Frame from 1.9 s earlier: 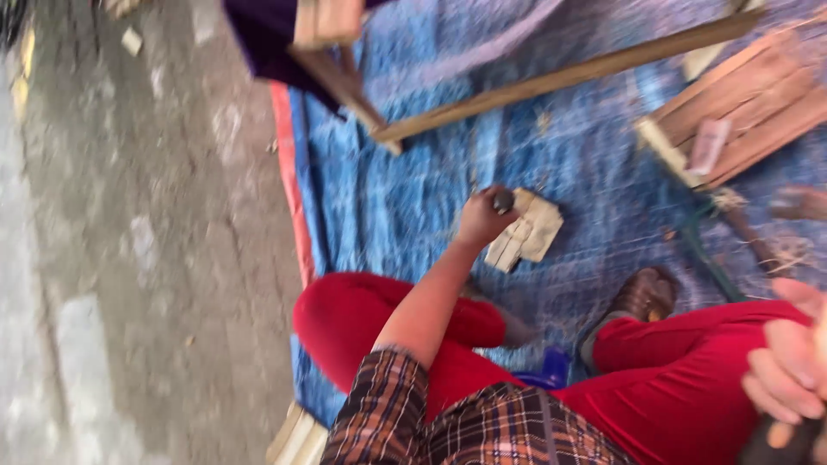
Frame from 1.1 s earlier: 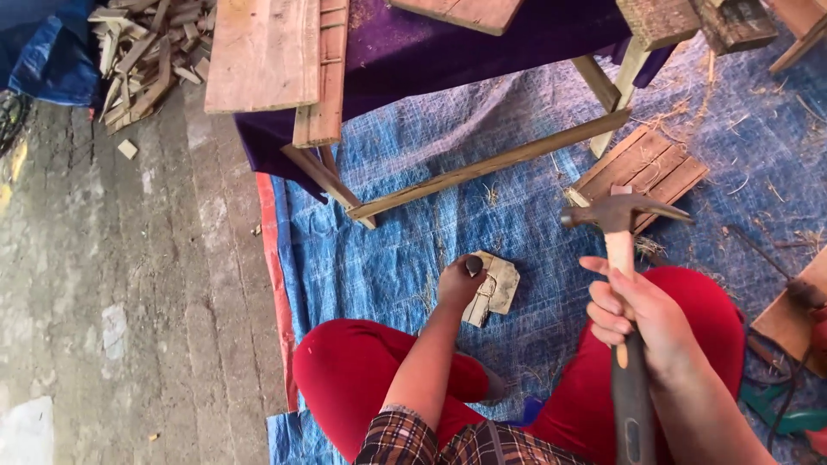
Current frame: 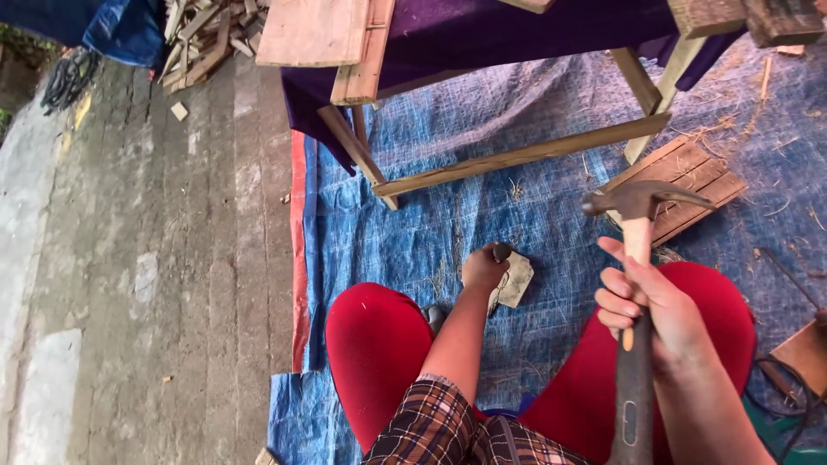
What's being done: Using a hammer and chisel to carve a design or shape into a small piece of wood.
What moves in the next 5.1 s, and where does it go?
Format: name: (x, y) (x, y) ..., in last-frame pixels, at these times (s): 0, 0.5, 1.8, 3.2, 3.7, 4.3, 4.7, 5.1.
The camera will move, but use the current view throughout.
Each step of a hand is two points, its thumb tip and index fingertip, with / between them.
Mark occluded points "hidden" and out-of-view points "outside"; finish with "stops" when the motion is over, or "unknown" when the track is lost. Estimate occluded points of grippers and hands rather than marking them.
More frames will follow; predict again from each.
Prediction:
claw hammer: (636, 291) hidden (551, 220) (566, 212) stops
dark-handled chisel: (499, 256) (505, 232) (523, 214) (520, 214) (519, 216) stops
left hand: (502, 262)/(498, 252) (510, 240)/(506, 237) (524, 228)/(523, 216) (520, 226)/(522, 219) (519, 228)/(520, 220) stops

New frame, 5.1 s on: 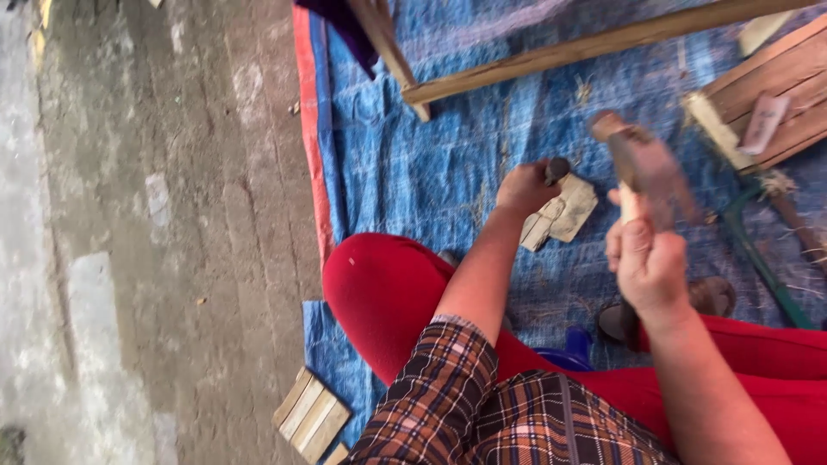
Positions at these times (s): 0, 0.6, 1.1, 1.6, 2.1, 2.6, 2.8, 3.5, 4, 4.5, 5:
claw hammer: (638, 196) (627, 212) (639, 217) (613, 209) (596, 200) (640, 193) (622, 206) (609, 209) (587, 197) (646, 191) (647, 191)
dark-handled chisel: (553, 173) (558, 173) (562, 170) (562, 171) (559, 172) (556, 172) (556, 169) (556, 171) (556, 172) (499, 165) (535, 158)
left hand: (553, 189)/(555, 171) (561, 181)/(553, 175) (556, 190)/(558, 179) (555, 192)/(556, 182) (554, 191)/(558, 182) (554, 188)/(551, 175) (555, 184)/(554, 174) (556, 187)/(554, 178) (555, 186)/(557, 175) (514, 169)/(507, 167) (545, 174)/(538, 169)
right hand: (631, 219)/(613, 196) (619, 224)/(591, 212) (627, 237)/(607, 209) (609, 230)/(593, 217) (601, 219)/(589, 215) (638, 212)/(613, 201) (614, 227)/(598, 207) (604, 228)/(588, 214) (600, 226)/(587, 215) (646, 207)/(618, 204) (648, 205)/(619, 203)

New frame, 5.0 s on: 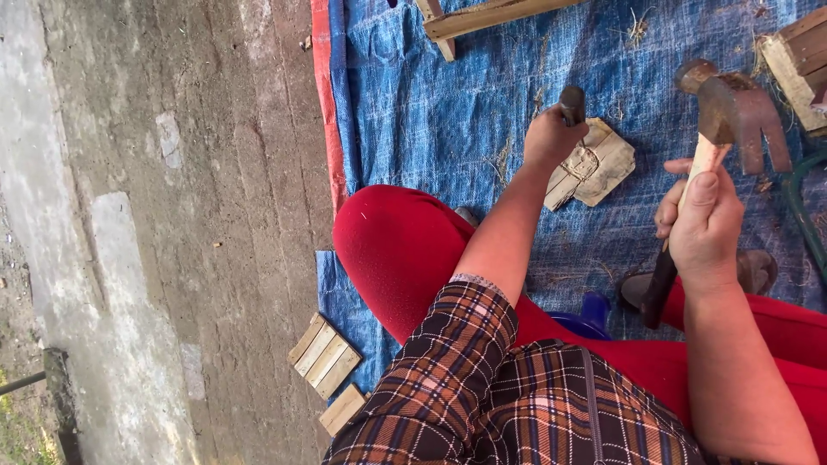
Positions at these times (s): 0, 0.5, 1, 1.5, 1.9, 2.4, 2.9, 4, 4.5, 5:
claw hammer: (711, 152) (725, 155) (668, 166) (677, 161) (650, 160) (740, 171) (635, 155) (674, 158) (706, 158) (738, 166)
dark-handled chisel: (572, 111) (597, 118) (599, 126) (598, 128) (598, 129) (601, 119) (592, 129) (595, 108) (602, 119) (599, 122)
left hand: (582, 131)/(573, 124) (592, 137)/(595, 121) (594, 145)/(597, 127) (595, 140)/(598, 125) (598, 140)/(601, 127) (595, 136)/(598, 116) (594, 139)/(594, 124) (596, 132)/(584, 116) (598, 136)/(595, 127) (590, 143)/(599, 129)
right hand: (712, 169)/(672, 166) (723, 180)/(681, 165) (662, 195)/(633, 188) (677, 179)/(646, 181) (652, 188)/(639, 170) (731, 213)/(685, 181) (638, 181)/(622, 176) (669, 186)/(641, 172) (701, 179)/(670, 162) (731, 210)/(693, 171)

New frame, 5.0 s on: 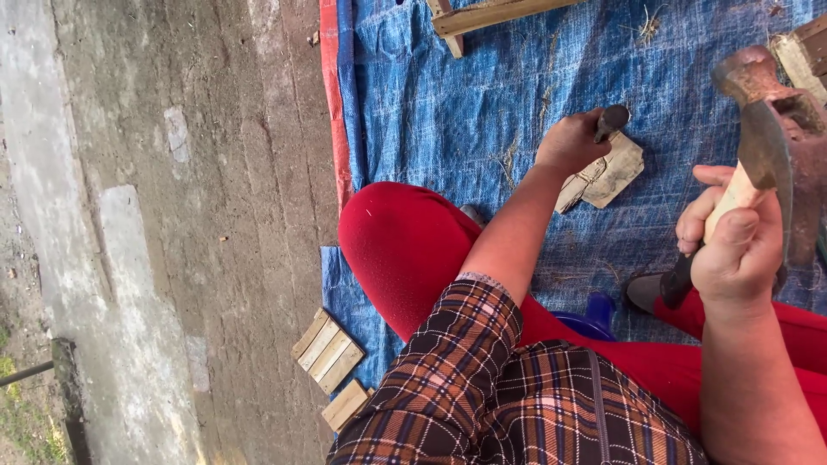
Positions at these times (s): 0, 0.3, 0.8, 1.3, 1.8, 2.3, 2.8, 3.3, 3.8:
claw hammer: (752, 171) (757, 174) (707, 192) (724, 156) (751, 162) (767, 162) (685, 172) (655, 160) (746, 167)
right hand: (745, 215)/(705, 174) (748, 222)/(710, 176) (693, 202)/(669, 179) (720, 180)/(688, 172) (746, 187)/(704, 172) (760, 195)/(713, 171) (673, 199)/(658, 187) (657, 194)/(649, 190) (737, 200)/(699, 177)

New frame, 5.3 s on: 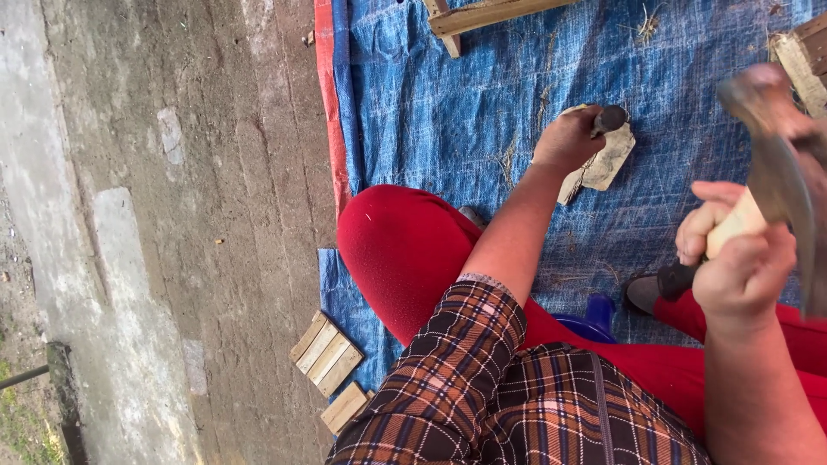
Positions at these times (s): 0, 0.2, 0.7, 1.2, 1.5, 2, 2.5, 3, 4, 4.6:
claw hammer: (765, 194) (685, 164) (640, 149) (645, 159) (715, 158) (745, 161) (770, 181) (695, 171) (726, 185) (721, 187)
dark-handled chisel: (606, 123) (611, 121) (602, 124) (605, 132) (594, 122) (603, 120) (617, 124) (621, 124) (541, 106) (563, 102)
left hand: (598, 136)/(607, 118) (604, 135)/(604, 119) (603, 139)/(605, 122) (605, 140)/(608, 123) (604, 142)/(593, 125) (609, 136)/(609, 110) (618, 140)/(622, 118) (623, 141)/(624, 124) (555, 101)/(544, 111) (584, 107)/(562, 109)
right hand: (745, 228)/(703, 188) (684, 202)/(649, 190) (653, 195)/(645, 168) (650, 190)/(634, 183) (710, 185)/(674, 177) (744, 184)/(697, 174) (757, 209)/(712, 179) (680, 198)/(660, 181) (724, 168)/(709, 171) (708, 175)/(704, 179)

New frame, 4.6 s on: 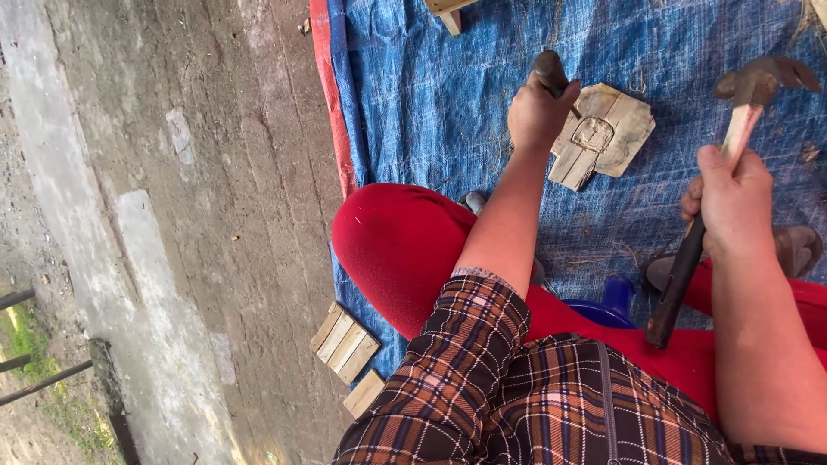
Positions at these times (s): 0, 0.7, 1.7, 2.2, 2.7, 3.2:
claw hammer: (726, 160) (724, 154) (721, 101) (701, 138) (699, 148) (659, 145)
dark-handled chisel: (554, 81) (569, 86) (586, 81) stops
left hand: (576, 85)/(554, 89) (587, 97)/(568, 89) (592, 107)/(579, 97) stops
right hand: (711, 149)/(708, 153) (701, 144)/(698, 148) (694, 157)/(667, 128) (673, 182)/(639, 140) (664, 177)/(638, 130) (639, 170)/(613, 126)

